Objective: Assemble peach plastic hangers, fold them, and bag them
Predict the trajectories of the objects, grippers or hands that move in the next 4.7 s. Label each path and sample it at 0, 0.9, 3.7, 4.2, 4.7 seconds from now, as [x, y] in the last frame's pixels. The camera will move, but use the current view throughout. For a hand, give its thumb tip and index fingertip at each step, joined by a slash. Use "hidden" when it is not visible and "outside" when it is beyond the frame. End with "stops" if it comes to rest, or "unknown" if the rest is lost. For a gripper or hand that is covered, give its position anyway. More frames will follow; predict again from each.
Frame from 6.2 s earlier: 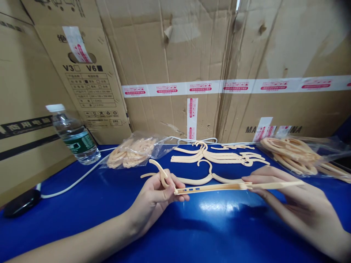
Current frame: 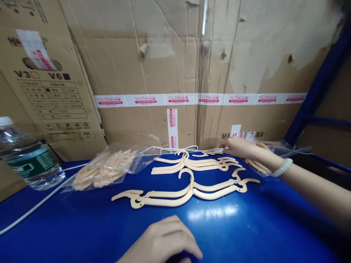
peach plastic hanger: [184, 165] [184, 165] [198, 192] [205, 164] [194, 197]
peach hanger end piece: [222, 151] [199, 146] [123, 197] [138, 186] [127, 213]
left hand: [189, 257]/outside [183, 229]/[190, 216] [145, 198]/[136, 205] [162, 223]/[164, 214] [167, 254]/[176, 233]
right hand: [224, 149]/[220, 151] [208, 149]/[208, 152] [221, 200]/[213, 193] [221, 184]/[218, 180] [222, 205]/[220, 211]

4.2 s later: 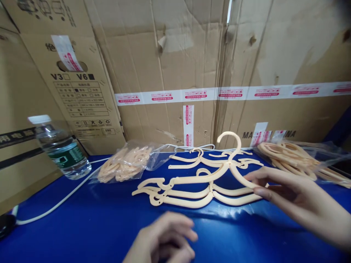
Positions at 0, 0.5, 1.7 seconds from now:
peach plastic hanger: [229, 164] [215, 199] [216, 189]
peach hanger end piece: [158, 183] [148, 208] [156, 194]
left hand: [186, 225]/[186, 215] [191, 257]/[198, 236] [186, 250]/[199, 226]
right hand: [251, 189]/[246, 184] [250, 213]/[247, 219] [246, 195]/[235, 192]

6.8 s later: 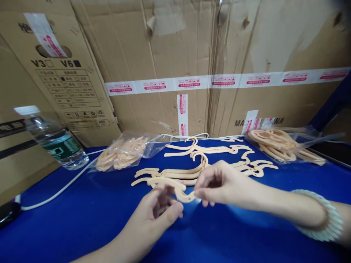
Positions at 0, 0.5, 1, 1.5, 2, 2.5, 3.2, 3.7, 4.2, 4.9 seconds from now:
peach plastic hanger: [194, 148] [194, 148] [196, 139] [221, 164] [225, 169] [224, 176] [217, 178] [213, 154] [208, 174] [210, 178]
peach hanger end piece: [177, 189] [152, 180] [137, 173] [143, 170] [148, 173] [146, 173] [141, 176] [141, 178] [144, 194] [150, 185]
left hand: [182, 202]/[183, 193] [164, 178]/[166, 191] [161, 174]/[158, 175] [159, 169]/[156, 173] [167, 177]/[164, 180] [166, 179]/[160, 182] [163, 180]/[151, 183] [167, 182]/[162, 183] [189, 238]/[197, 212] [184, 235]/[192, 208]
right hand: [194, 197]/[197, 197] [214, 150]/[211, 152] [220, 145]/[222, 146] [243, 170]/[238, 167] [245, 170]/[240, 167] [246, 176]/[241, 170] [242, 188]/[235, 181] [239, 180]/[233, 170] [238, 183]/[236, 184] [241, 180]/[241, 184]

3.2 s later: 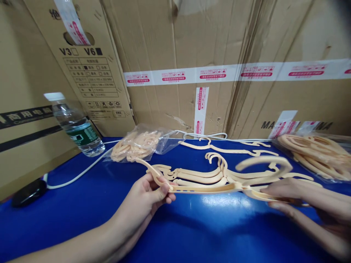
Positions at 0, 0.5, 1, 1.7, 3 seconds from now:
peach plastic hanger: [240, 187] [236, 158] [228, 180] [230, 184] [227, 178]
peach hanger end piece: [155, 174] [153, 176] [155, 193] [162, 183] [166, 175]
left hand: [179, 182]/[164, 183] [183, 184]/[176, 184] [205, 255]/[216, 226] [198, 247]/[209, 218] [194, 237]/[202, 205]
right hand: [276, 206]/[267, 196] [271, 196]/[263, 181] [270, 200]/[267, 199] [271, 195]/[270, 199] [269, 187]/[264, 190]

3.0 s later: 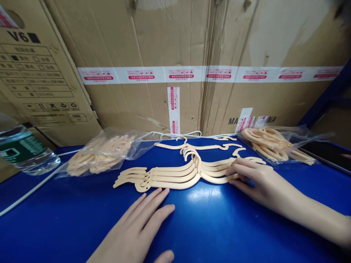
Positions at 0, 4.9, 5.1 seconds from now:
right hand: [234, 177]/[230, 181] [239, 149]/[237, 152] [240, 131]/[237, 134]

